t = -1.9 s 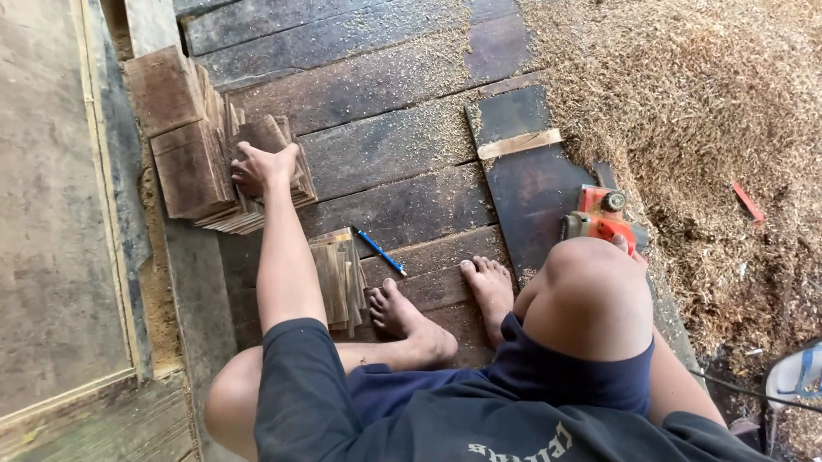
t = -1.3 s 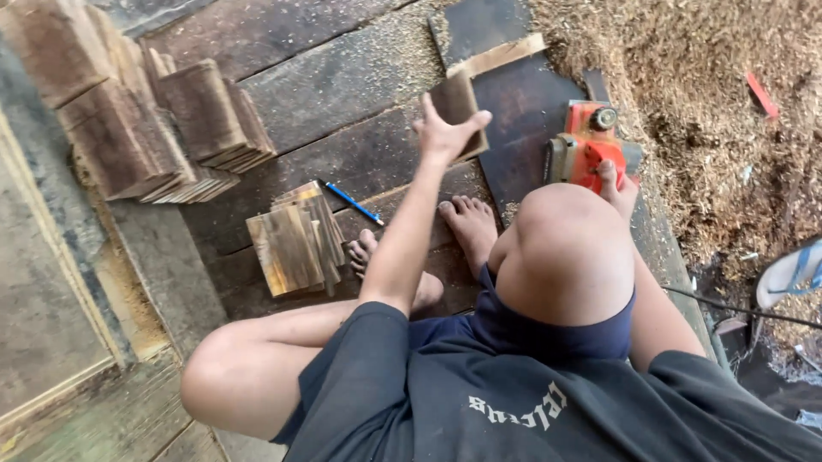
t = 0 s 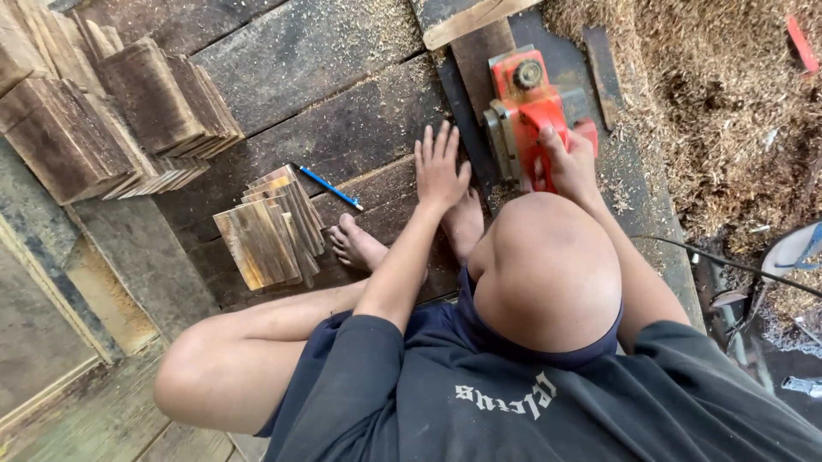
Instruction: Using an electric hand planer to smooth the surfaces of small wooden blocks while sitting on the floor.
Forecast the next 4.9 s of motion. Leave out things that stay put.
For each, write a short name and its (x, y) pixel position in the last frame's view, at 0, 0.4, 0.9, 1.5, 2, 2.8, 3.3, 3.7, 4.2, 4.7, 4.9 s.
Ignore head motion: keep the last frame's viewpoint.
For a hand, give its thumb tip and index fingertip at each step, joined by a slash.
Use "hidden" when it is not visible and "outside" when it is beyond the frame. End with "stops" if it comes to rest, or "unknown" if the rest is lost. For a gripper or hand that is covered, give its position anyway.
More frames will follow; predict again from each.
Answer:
red electric hand planer: (530, 122) (500, 49) (509, 131) (469, 43) (523, 131) (488, 39) (510, 144) (483, 101) (466, 33) (527, 132) (516, 98)
left hand: (468, 166)/(458, 129) (475, 164)/(457, 132) (457, 158)/(455, 130) (459, 161)/(454, 133) (467, 153)/(454, 122) (466, 153)/(453, 123) (458, 150)/(449, 123) (451, 148)/(444, 124) (451, 153)/(443, 125) (467, 94)/(465, 63) (459, 109)/(448, 77)
right hand: (545, 125)/(540, 151) (506, 3)/(496, 45) (521, 131)/(521, 163) (477, 3)/(474, 38) (538, 136)/(534, 162) outside/(485, 19) (519, 152)/(518, 175) (491, 95)/(488, 124) (468, 2)/(451, 16) (536, 139)/(536, 167) (526, 93)/(521, 121)

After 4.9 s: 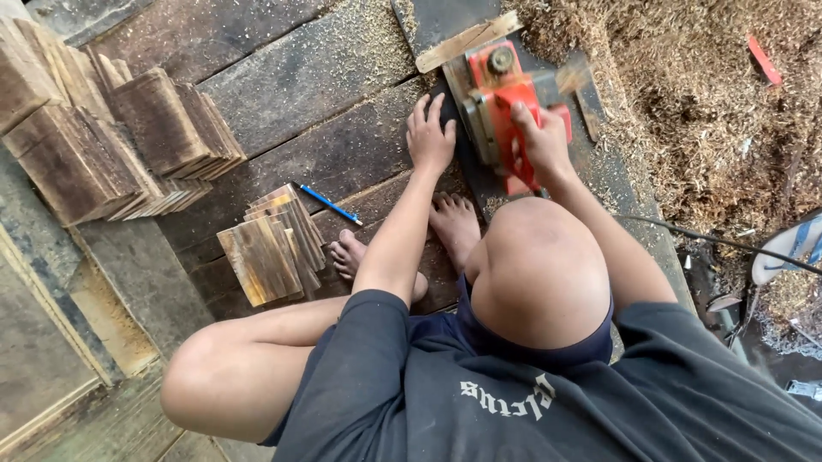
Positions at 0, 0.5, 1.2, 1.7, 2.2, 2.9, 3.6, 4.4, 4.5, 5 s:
red electric hand planer: (509, 109) (482, 50) (483, 128) (451, 56) (573, 135) (584, 146) (534, 167) (506, 87) (508, 74) (496, 33)
small flat wooden block: (460, 80) (460, 80) (460, 80) (460, 80) (460, 80) (488, 72) (486, 98) stops
left hand: (453, 124)/(443, 95) (453, 144)/(454, 125) (416, 96)/(430, 66) (436, 152)/(439, 125) (480, 141)/(474, 101) (470, 81)/(456, 65) (482, 114)/(464, 76) (452, 143)/(448, 121) (453, 137)/(447, 118) (457, 128)/(452, 116)
right hand: (518, 104)/(514, 131) (487, 4)/(480, 40) (488, 125)/(490, 150) (444, 18)/(447, 56) (596, 134)/(583, 149) (605, 157)/(580, 167) (548, 175)/(549, 200) (492, 78)/(491, 92) (501, 57)/(494, 65) (487, 2)/(483, 33)

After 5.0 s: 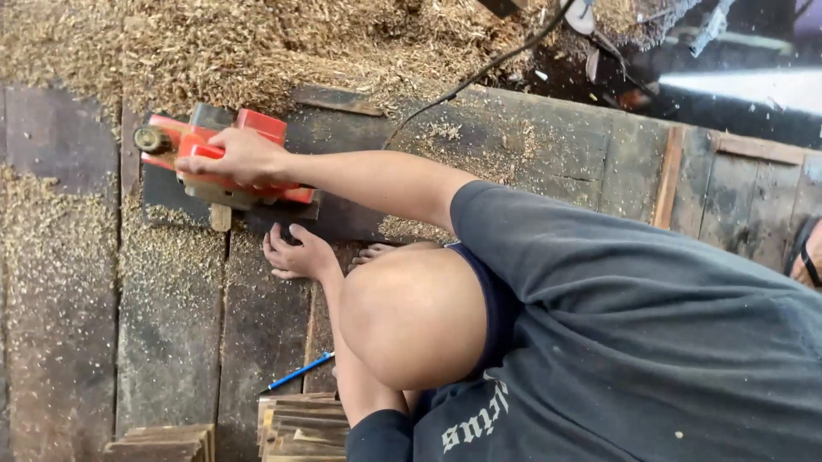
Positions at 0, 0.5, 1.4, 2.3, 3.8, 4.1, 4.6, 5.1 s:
red electric hand planer: (218, 164) (187, 170) (320, 234) (195, 243) (250, 214) (222, 215) (224, 216) (318, 238)
left hand: (292, 229)/(279, 227) (293, 238)/(278, 232) (266, 242)/(243, 213) (227, 285)/(204, 279) (313, 229)/(280, 225) (315, 217)/(280, 221) (302, 236)/(278, 228) (270, 250)/(242, 208)
right hand: (182, 163)/(213, 173) (130, 151)/(180, 160) (330, 228)/(358, 232) (152, 217)/(191, 228) (241, 190)/(271, 207) (189, 183)/(222, 200) (196, 187)/(210, 198) (332, 229)/(364, 233)

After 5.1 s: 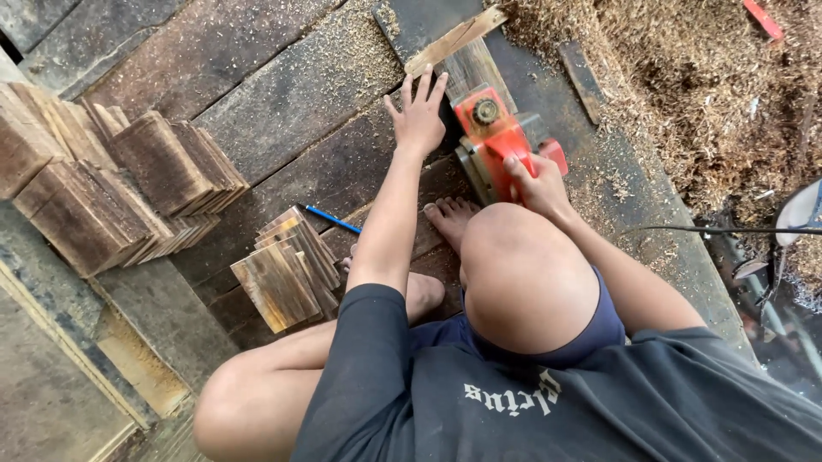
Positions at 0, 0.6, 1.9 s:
red electric hand planer: (498, 150) (443, 60) (582, 150)
small flat wooden block: (474, 74) hidden (369, 195)
left hand: (425, 124)/(445, 75) (422, 159)/(419, 134) (323, 127)/(320, 125)
right hand: (507, 155)/(516, 184) (432, 17)/(433, 50) (678, 88)/(679, 95)

